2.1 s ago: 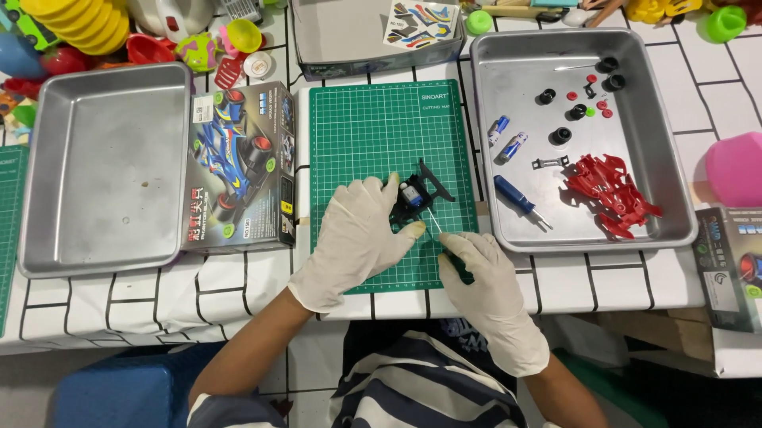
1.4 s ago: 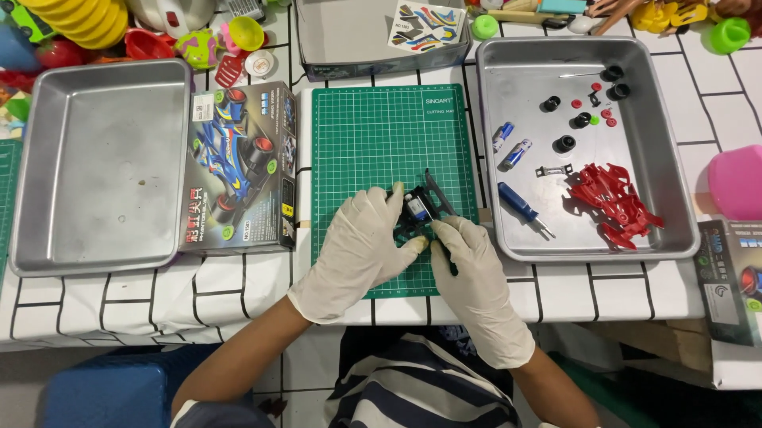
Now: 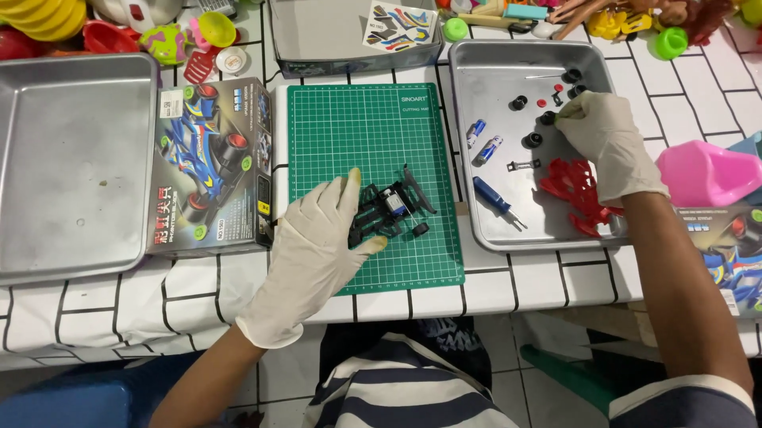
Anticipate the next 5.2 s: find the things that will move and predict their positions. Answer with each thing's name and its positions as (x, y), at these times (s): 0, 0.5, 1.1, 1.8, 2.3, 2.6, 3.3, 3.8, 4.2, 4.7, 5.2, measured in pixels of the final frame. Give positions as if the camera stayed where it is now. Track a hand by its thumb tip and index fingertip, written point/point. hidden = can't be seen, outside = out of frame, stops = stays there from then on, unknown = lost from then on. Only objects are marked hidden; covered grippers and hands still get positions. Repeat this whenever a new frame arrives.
small green gear: (511, 130) (455, 143) (420, 182) hidden hidden hidden hidden hidden (396, 191) (396, 191) hidden
left hand: (388, 241)/(352, 173) (410, 192)/(403, 157) (424, 187)/(416, 188) (386, 185)/(390, 197) (388, 196)/(394, 202) (379, 195)/(388, 198) (381, 196)/(391, 198) (380, 195)/(395, 197) (377, 194)/(394, 195) (385, 184)/(395, 185) (380, 194)/(391, 200)
right hand: (562, 121)/(558, 119) (460, 150)/(457, 133) (420, 194)/(418, 179) (430, 239)/(427, 226) (427, 237)/(427, 228) (427, 240)/(426, 231) (426, 239)/(428, 236) stops

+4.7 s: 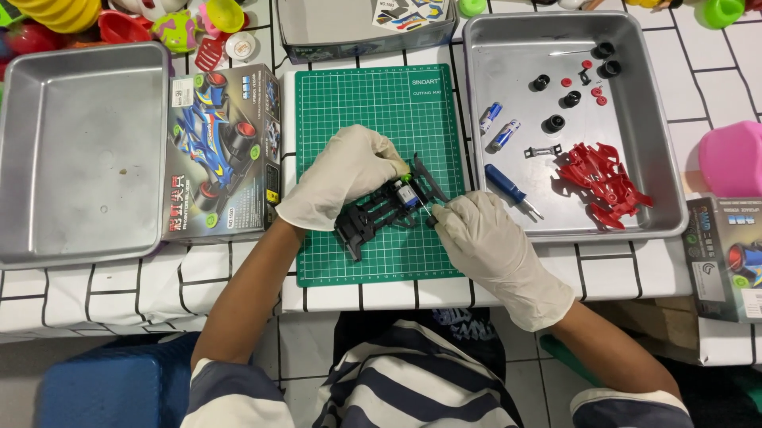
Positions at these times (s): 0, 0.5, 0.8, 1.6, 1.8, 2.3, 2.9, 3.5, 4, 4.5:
left hand: (395, 171)/(405, 172) (389, 181)/(400, 187) (387, 183)/(397, 189) (412, 235)/(393, 165) (413, 238)/(400, 168) (402, 197)/(401, 180) (386, 182)/(388, 191) (394, 184)/(392, 186) (393, 179)/(399, 179) (394, 187)/(394, 189)

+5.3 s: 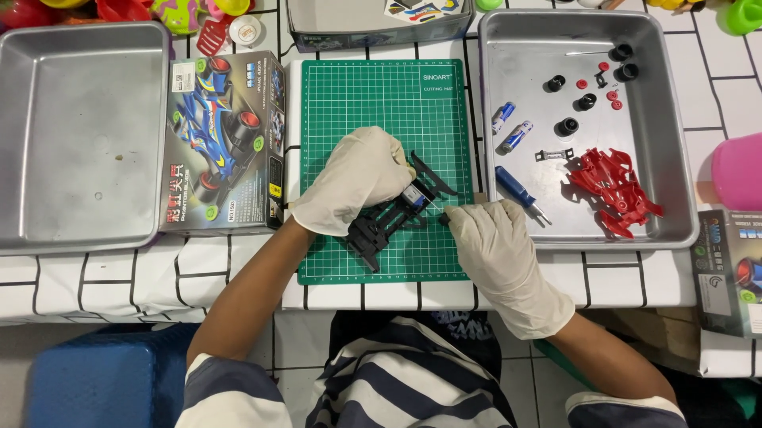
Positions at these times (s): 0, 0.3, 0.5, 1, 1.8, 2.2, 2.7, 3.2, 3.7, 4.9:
black toy car chassis: (396, 212) (397, 212) (395, 212) (395, 212) (402, 208) (399, 210) (398, 210) (386, 201) (391, 199) (382, 200)
metal axle with black wheel: (443, 218) (443, 216) (442, 214) (441, 214) (444, 218) (441, 218) (440, 218) (417, 227) (414, 228) (420, 226)
left hand: (400, 180)/(400, 185) (401, 181)/(404, 186) (396, 181)/(402, 186) (397, 182)/(407, 187) (418, 235)/(409, 172) (416, 236)/(408, 172) (413, 234)/(406, 172) (404, 247)/(409, 156) (413, 242)/(407, 167) (401, 222)/(404, 185)
right hand: (454, 220)/(455, 220) (454, 220)/(454, 218) (453, 220)/(454, 220) (452, 217)/(452, 217) (441, 225)/(452, 206) (440, 224)/(448, 210) (438, 224)/(447, 211) (435, 247)/(448, 209) (422, 248)/(421, 175) (426, 232)/(425, 178)

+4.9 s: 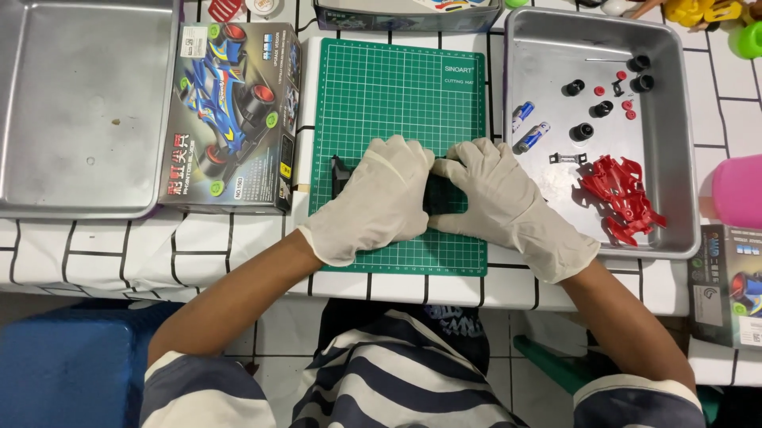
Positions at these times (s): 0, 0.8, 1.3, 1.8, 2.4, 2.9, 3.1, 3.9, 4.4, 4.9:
black toy car chassis: (393, 188) (402, 183) (412, 191) (422, 203) (420, 203) (419, 203) (418, 203) (406, 192) (413, 196) (415, 200)
small green gear: hidden (422, 167) (438, 177) (447, 191) (446, 187) (444, 187) (443, 186) (432, 173) (437, 179) (439, 183)
black wheel: (581, 132) (587, 128) (507, 140) (455, 165) (452, 165) (447, 168) (444, 173) (433, 161) (435, 169) (436, 173)
left hand: (413, 212)/(418, 175) (425, 214)/(405, 139) (424, 212)/(433, 138) (449, 220)/(449, 156) (456, 224)/(447, 148) (451, 228)/(446, 147) (451, 232)/(443, 148) (410, 225)/(406, 138) (417, 225)/(415, 144) (421, 231)/(416, 153)
right hand: (434, 225)/(437, 170) (579, 142)/(585, 124) (484, 155)/(502, 131) (450, 173)/(449, 154) (452, 169)/(450, 156) (450, 175)/(447, 158) (448, 180)/(443, 161) (425, 248)/(434, 139) (429, 222)/(427, 155) (430, 228)/(428, 160)

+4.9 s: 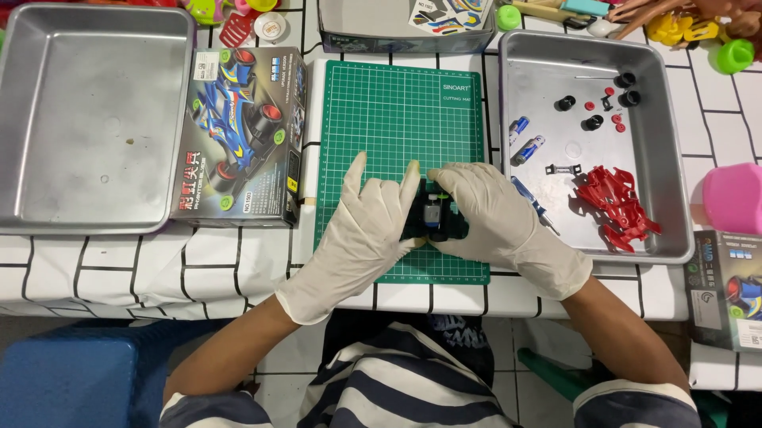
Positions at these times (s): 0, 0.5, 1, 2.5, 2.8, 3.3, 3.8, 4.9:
black toy car chassis: (418, 213) (419, 215) (420, 213) (406, 202) stops
black wheel: (624, 80) (624, 80) (624, 80) hidden hidden hidden (636, 69) (555, 114)
left hand: (424, 243)/(418, 168) (427, 246)/(418, 169) (423, 244)/(420, 164) (415, 240)/(383, 160) stops
right hand: (432, 240)/(429, 175) (427, 236)/(428, 176) (431, 235)/(430, 175) (649, 84)/(631, 83) (633, 94)/(632, 94) (644, 105)/(630, 99) (641, 83)/(628, 70) (609, 141)/(626, 101)

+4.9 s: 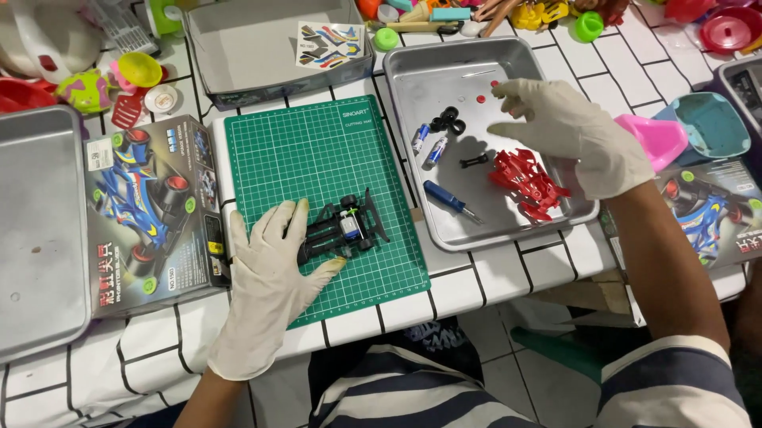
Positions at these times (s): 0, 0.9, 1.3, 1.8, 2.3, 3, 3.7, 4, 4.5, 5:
red toy car body shell: (529, 183) (550, 116) (523, 181) stops
blue and silver battery: (436, 151) (436, 151) (436, 151) (464, 170) stops
right hand: (491, 131)/(497, 92) (544, 113)/(547, 82) (477, 178)/(498, 128) (493, 153)/(479, 162) (463, 124)/(453, 113) (474, 127)/(472, 114) (473, 127)/(460, 108) (468, 129)/(461, 109) (466, 133)/(460, 115) (466, 133)/(455, 113)

